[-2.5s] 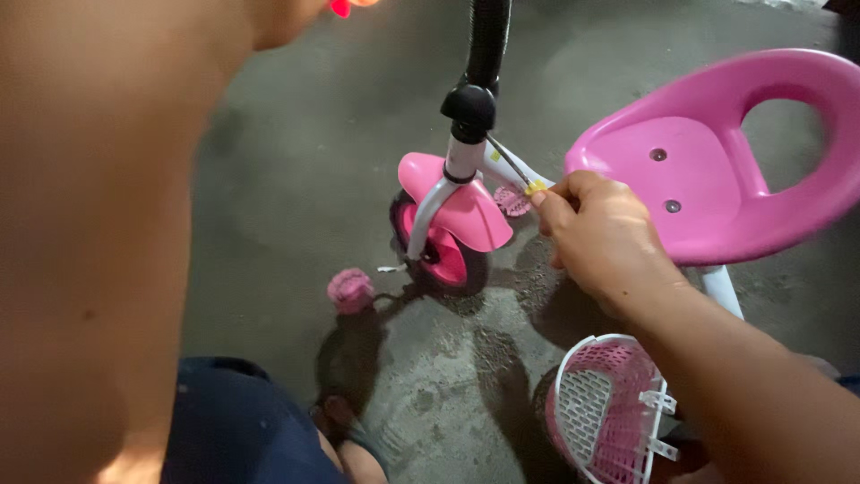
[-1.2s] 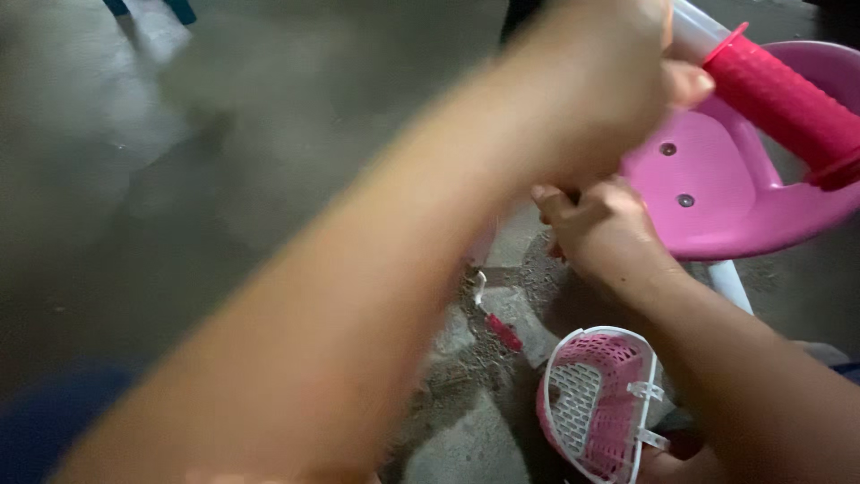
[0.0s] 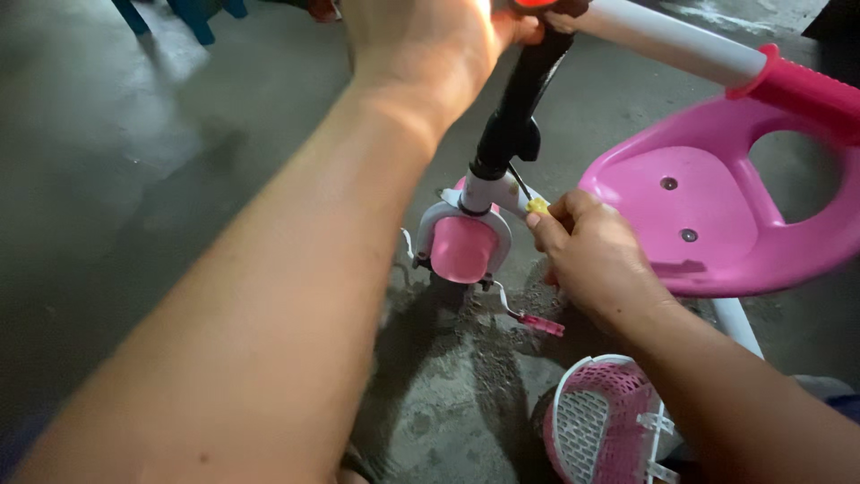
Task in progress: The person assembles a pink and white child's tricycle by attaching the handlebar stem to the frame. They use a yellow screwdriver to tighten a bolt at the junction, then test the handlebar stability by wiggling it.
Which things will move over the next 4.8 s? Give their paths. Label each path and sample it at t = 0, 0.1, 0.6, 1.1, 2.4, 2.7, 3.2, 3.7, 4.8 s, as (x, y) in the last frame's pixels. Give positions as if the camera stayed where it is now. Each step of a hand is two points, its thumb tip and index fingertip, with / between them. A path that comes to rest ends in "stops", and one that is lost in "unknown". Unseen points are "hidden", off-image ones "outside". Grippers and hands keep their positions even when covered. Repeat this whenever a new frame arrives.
yellow screwdriver: (535, 203) (536, 204) (533, 206) (532, 191) (537, 197) (559, 245) (551, 248) (563, 236) (540, 233)
pink and white tricycle: (520, 193) (510, 192) (528, 181) (527, 177) (516, 194) (539, 203) stops
right hand: (531, 217)/(545, 230) (531, 215)/(545, 229) (528, 214)/(544, 227) (530, 202)/(540, 218) (531, 206)/(543, 227) (550, 256)/(565, 268) (542, 263)/(560, 270) (566, 260)/(590, 249) (559, 252)/(566, 256)

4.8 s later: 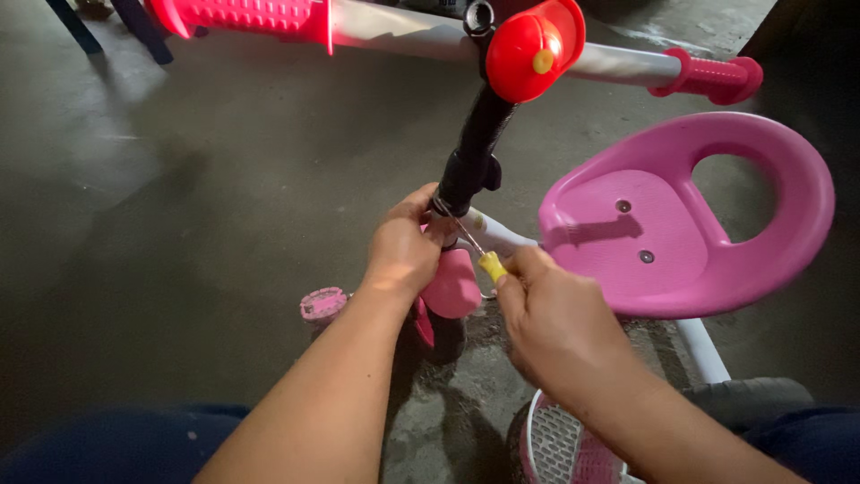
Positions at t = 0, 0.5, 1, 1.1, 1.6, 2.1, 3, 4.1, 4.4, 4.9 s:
yellow screwdriver: (490, 263) (494, 268) (493, 260) (494, 249) (534, 260) (521, 264) (526, 261) (505, 285) (502, 272) (504, 279)
left hand: (453, 221)/(451, 188) (454, 222)/(453, 190) (446, 223)/(452, 192) (446, 221)/(449, 190) (435, 217)/(438, 174) (447, 213)/(443, 172) (451, 203)/(438, 177) (456, 202)/(442, 179) (449, 206)/(440, 174) (442, 208)/(445, 171)
right hand: (507, 282)/(516, 284) (484, 277)/(510, 267) (490, 277)/(514, 251) (499, 267)/(521, 256) (536, 276)/(553, 273) (524, 282)/(545, 272) (538, 268)/(525, 285) (487, 309)/(496, 294) (513, 268)/(482, 283) (507, 291)/(502, 296)

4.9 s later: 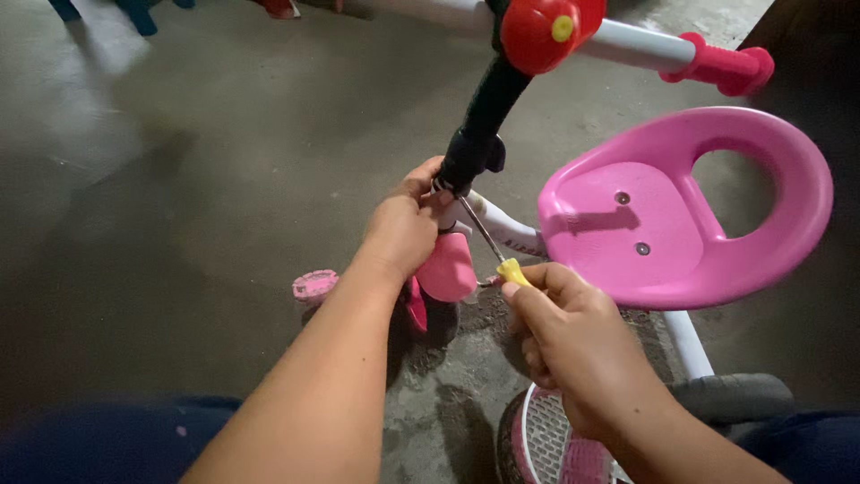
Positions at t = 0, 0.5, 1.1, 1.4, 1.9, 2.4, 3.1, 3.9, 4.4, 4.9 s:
yellow screwdriver: (509, 270) (504, 265) (511, 262) (499, 268) (518, 249) (524, 250) (525, 248) (526, 251) (525, 249) (519, 258)
right hand: (513, 282)/(506, 288) (500, 281)/(499, 288) (523, 268)/(502, 285) (516, 270)/(495, 285) (531, 257)/(522, 270) (530, 253)/(525, 271) (528, 253)/(537, 266) (527, 252)/(543, 264) (525, 252)/(542, 263) (521, 265)/(535, 279)

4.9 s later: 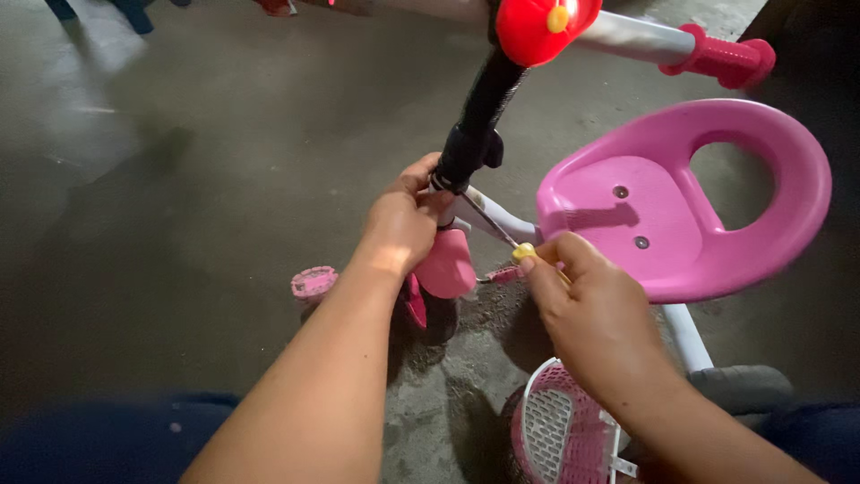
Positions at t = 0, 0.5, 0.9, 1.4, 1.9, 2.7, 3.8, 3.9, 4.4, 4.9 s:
yellow screwdriver: (523, 251) (527, 244) (511, 266) (490, 276) (489, 278) (521, 259) (520, 235) (519, 236) (513, 252) (472, 214)
left hand: (446, 198)/(449, 157) (445, 198)/(449, 156) (446, 200)/(448, 157) (450, 203)/(455, 163) (454, 211)/(458, 170) (452, 209)/(459, 171) (454, 206)/(461, 180) (458, 205)/(463, 177) (457, 203)/(460, 167) (456, 202)/(457, 168)
right hand: (525, 258)/(540, 273) (532, 249)/(542, 260) (533, 260)/(493, 275) (485, 274)/(479, 293) (484, 276)/(475, 297) (519, 271)/(521, 279) (522, 245)/(534, 230) (520, 248)/(534, 240) (508, 257)/(524, 250) (500, 257)/(486, 220)

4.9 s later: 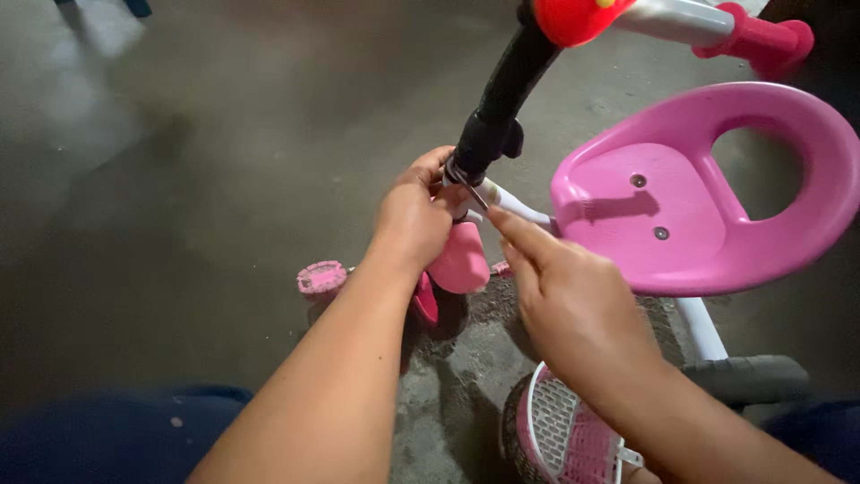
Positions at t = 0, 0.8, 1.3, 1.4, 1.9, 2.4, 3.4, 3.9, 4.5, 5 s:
yellow screwdriver: (482, 203) (496, 215) (490, 199) (511, 210) (518, 249) (512, 256) (527, 246) (525, 246) (515, 251) (518, 245)
left hand: (464, 190)/(466, 154) (464, 191)/(466, 162) (455, 182)/(456, 148) (457, 185)/(457, 149) (470, 175)/(464, 136) (465, 175)/(461, 138) (471, 179)/(457, 137) (462, 168)/(453, 139) stops
right hand: (512, 249)/(497, 210) (529, 269)/(516, 222) (529, 262)/(511, 211) (551, 263)/(538, 221) (525, 259)/(513, 232) (520, 266)/(506, 236) (536, 249)/(517, 228) (537, 256)/(518, 231) (525, 253)/(501, 227) (526, 251)/(511, 230)

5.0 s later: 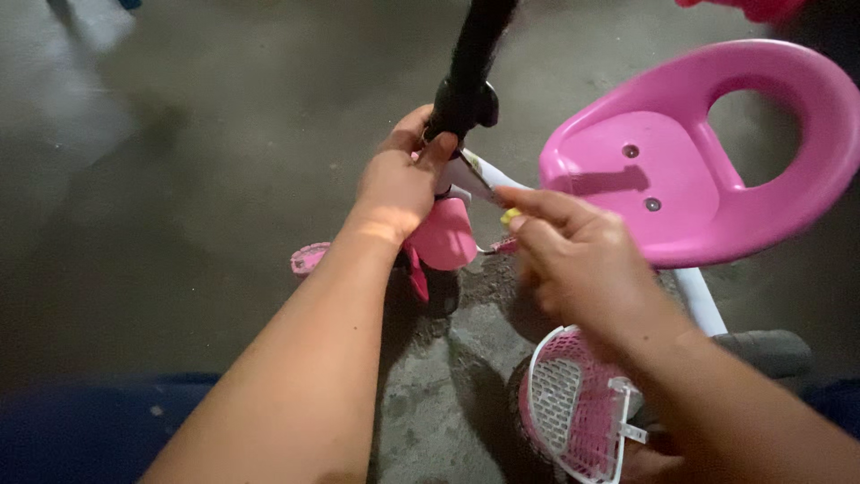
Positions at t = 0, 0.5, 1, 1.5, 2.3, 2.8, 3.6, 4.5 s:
yellow screwdriver: (508, 214) (526, 210) (525, 210) (527, 203) (535, 206) (521, 211) (527, 203) (493, 246)
left hand: (457, 138)/(445, 107) (446, 154)/(446, 120) (444, 158)/(445, 119) (449, 157)/(450, 119) (452, 154)/(445, 121) (455, 150)/(446, 119) (456, 154)/(447, 127) (403, 206)/(410, 175)
right hand: (516, 219)/(501, 200) (545, 211)/(533, 225) (522, 222)/(522, 221) (537, 214)/(537, 212) (539, 224)/(538, 209) (528, 215)/(522, 223) (526, 213)/(519, 220) (492, 256)/(496, 253)

